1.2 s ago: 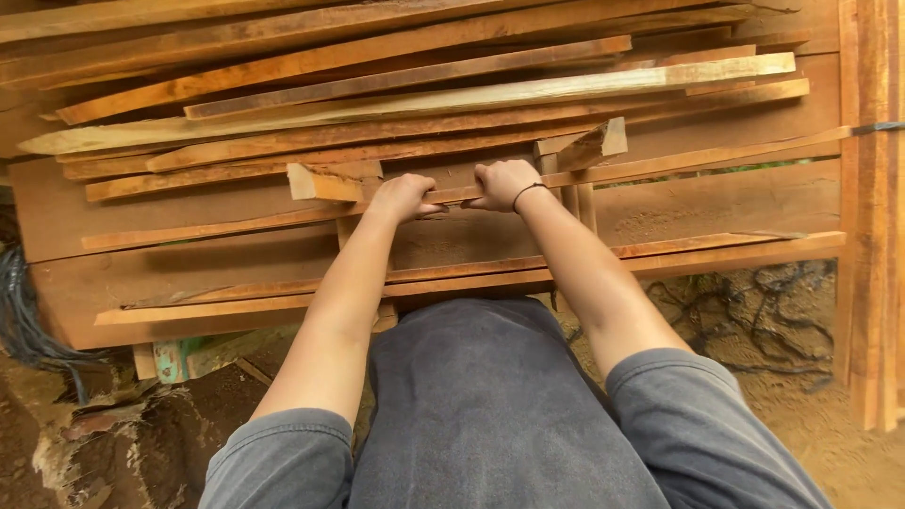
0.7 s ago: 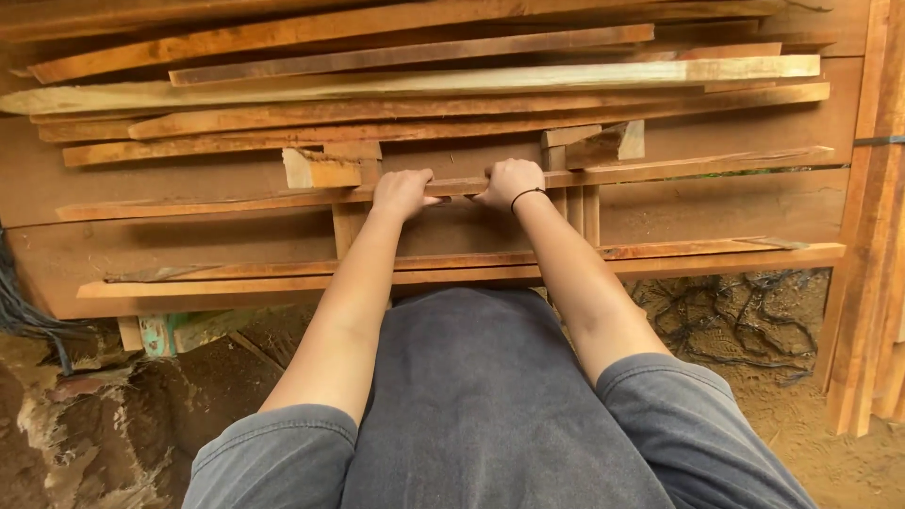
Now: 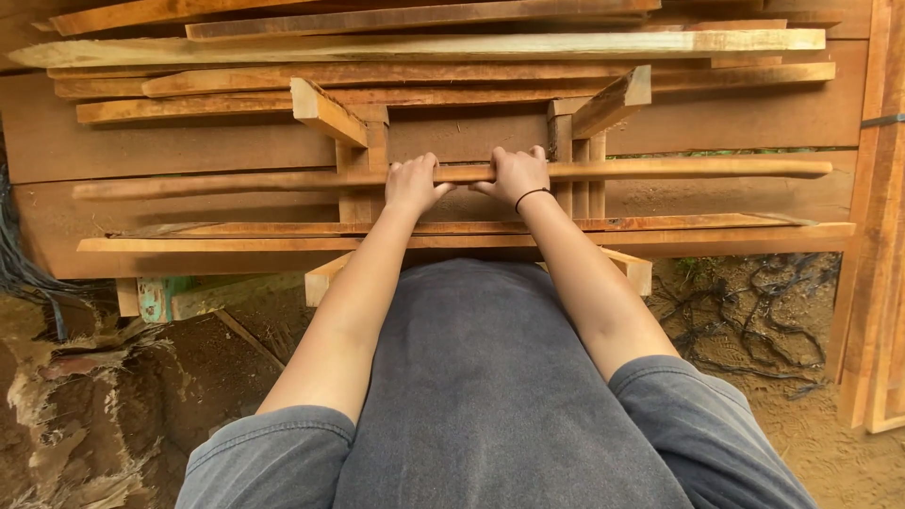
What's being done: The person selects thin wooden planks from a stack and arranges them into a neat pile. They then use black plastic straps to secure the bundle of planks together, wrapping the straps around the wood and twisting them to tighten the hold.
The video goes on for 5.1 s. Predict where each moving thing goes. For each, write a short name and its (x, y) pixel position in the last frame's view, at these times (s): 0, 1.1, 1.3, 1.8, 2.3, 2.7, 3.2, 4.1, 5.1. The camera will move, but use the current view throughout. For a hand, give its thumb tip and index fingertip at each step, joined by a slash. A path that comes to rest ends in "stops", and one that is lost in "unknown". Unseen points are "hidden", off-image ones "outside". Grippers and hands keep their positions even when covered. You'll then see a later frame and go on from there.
long thin orange wooden plank: (458, 174) (457, 189) (459, 186) (460, 202) (459, 204) (457, 203) (459, 204) (462, 213) (462, 213)
shorter brown wooden plank: (423, 16) (423, 16) (423, 16) hidden hidden hidden hidden outside (449, 100)
left hand: (447, 188)/(431, 171) (453, 200)/(436, 190) (447, 198)/(434, 183) (459, 216)/(433, 198) (439, 243)/(433, 194) (437, 240)/(433, 194) (439, 241)/(432, 195) (394, 21)/outside (465, 114)/(449, 99)
right hand: (476, 187)/(498, 168) (470, 199)/(495, 184) (478, 198)/(497, 178) (469, 226)/(492, 197) (483, 246)/(486, 193) (483, 240)/(491, 195) (479, 242)/(487, 197) (508, 18)/outside (527, 121)/(581, 123)

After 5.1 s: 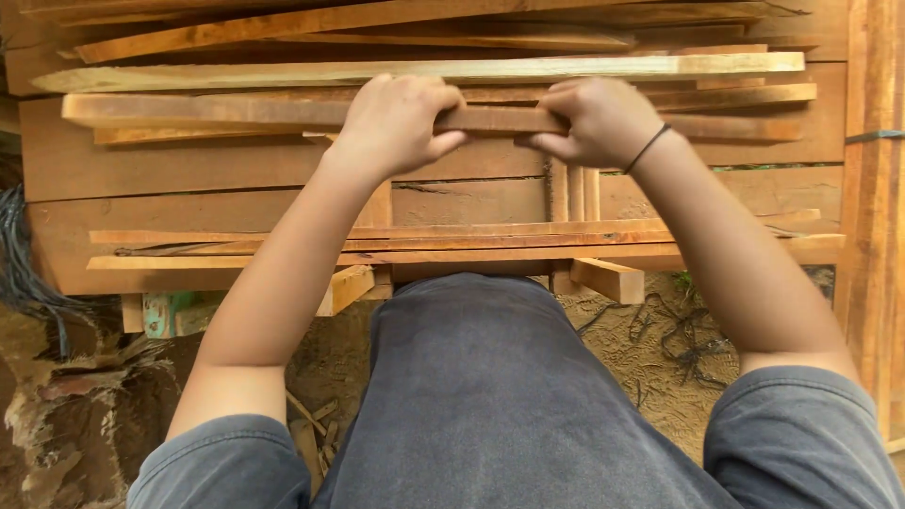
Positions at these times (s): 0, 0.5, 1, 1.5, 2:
shorter brown wooden plank: (441, 117) (479, 146) (463, 168) (459, 167) (459, 183)
left hand: (460, 131)/(445, 118) (450, 161)/(456, 143) (447, 179)/(449, 167) (458, 170)/(451, 167) (458, 195)/(445, 183)
right hand: (519, 138)/(570, 139) (510, 162)/(516, 145) (492, 183)/(507, 171) (482, 165)/(505, 169) (482, 192)/(500, 175)

